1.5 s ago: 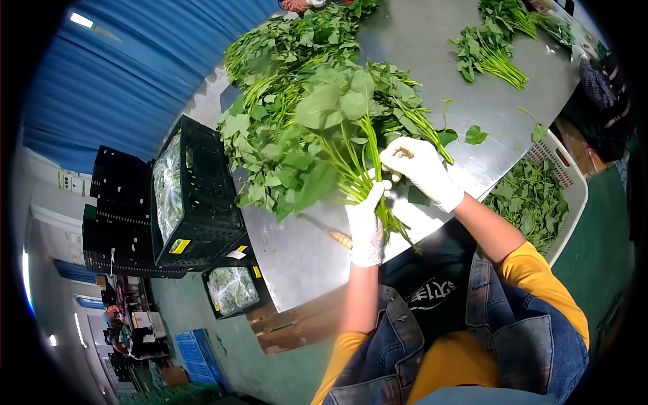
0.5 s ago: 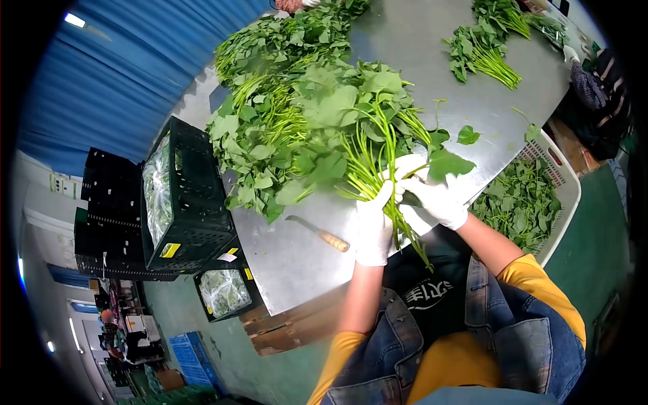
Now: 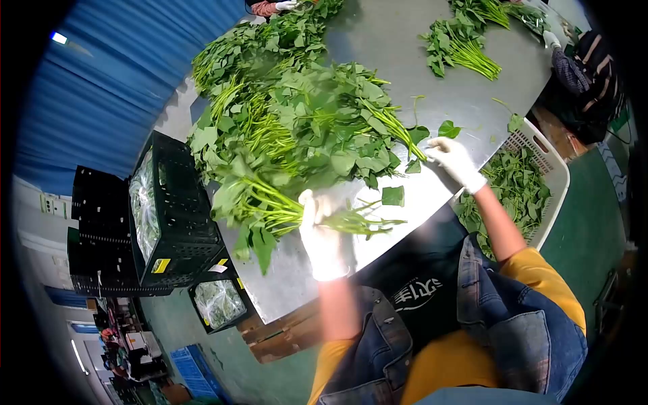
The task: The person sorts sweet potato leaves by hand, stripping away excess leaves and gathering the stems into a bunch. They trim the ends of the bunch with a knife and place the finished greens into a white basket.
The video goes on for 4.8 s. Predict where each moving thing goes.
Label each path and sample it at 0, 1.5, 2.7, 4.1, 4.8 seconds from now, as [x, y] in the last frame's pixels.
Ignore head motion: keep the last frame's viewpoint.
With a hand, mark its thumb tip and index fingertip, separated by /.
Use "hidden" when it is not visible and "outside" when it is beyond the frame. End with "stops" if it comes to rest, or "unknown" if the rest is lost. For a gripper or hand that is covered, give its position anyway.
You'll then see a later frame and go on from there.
bunch of sweet potato greens: [283, 210] [281, 221] [285, 205] [270, 214] [282, 213]
leafy sweet potato stems: [383, 116] [326, 122] [297, 164] hidden hidden
leafy sweet potato stems: hidden hidden [338, 139] [338, 139] [317, 127]
left hand: [307, 200]/[309, 192] [312, 209]/[315, 204] [319, 195]/[318, 186] [301, 202]/[295, 199] [313, 201]/[308, 195]
right hand: [427, 148]/[429, 147] [368, 141]/[368, 133] [365, 192]/[353, 205] [437, 148]/[423, 137] [358, 166]/[359, 164]

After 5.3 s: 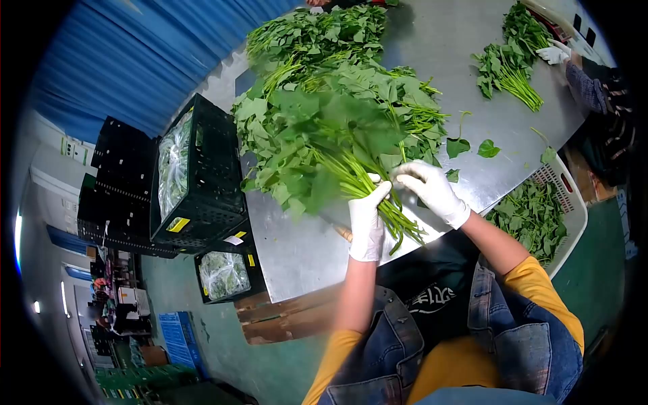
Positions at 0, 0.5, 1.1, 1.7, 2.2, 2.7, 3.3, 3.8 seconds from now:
bunch of sweet potato greens: [342, 172] [308, 187] [348, 173] [310, 176] [374, 167] [326, 177] [374, 174] [313, 194]
thin leafy sprig: hidden hidden hidden hidden hidden hidden [418, 152] [543, 136]
sweet potato leaf: hidden hidden [368, 209] [588, 178] hidden hidden hidden hidden
left hand: [387, 183]/[378, 177] [344, 180]/[342, 177] [375, 190]/[375, 181] [340, 185]/[341, 178] [406, 192]/[401, 185] [357, 189]/[358, 185] [399, 193]/[400, 188] [351, 192]/[352, 189]
right hand: [399, 180]/[399, 182] [531, 159]/[526, 151] [406, 204]/[402, 204] [578, 208]/[573, 151] [406, 179]/[407, 175] [527, 159]/[514, 149] [419, 171]/[411, 171] [548, 175]/[549, 172]

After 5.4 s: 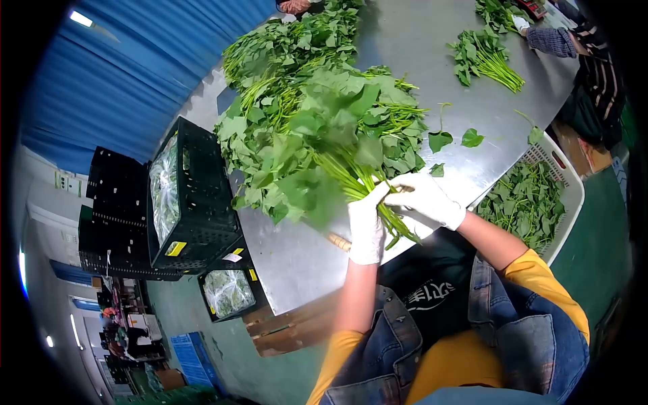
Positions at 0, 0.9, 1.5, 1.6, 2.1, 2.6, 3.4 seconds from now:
bunch of sweet potato greens: [344, 172] [283, 210] [311, 197] [318, 191] [283, 226] [316, 193] [342, 174]
leafy sweet potato stems: hidden hidden hidden hidden [377, 108] [367, 117] hidden
left hand: [379, 189]/[378, 185] [317, 196]/[316, 190] [357, 196]/[347, 184] [360, 199]/[353, 188] [314, 215]/[311, 206] [357, 189]/[353, 182] [382, 182]/[380, 173]
right hand: [391, 199]/[389, 196] [558, 151]/[541, 135] [400, 193]/[391, 193] [388, 208]/[381, 208] [410, 112]/[404, 105] [399, 160]/[404, 156] [402, 186]/[394, 181]

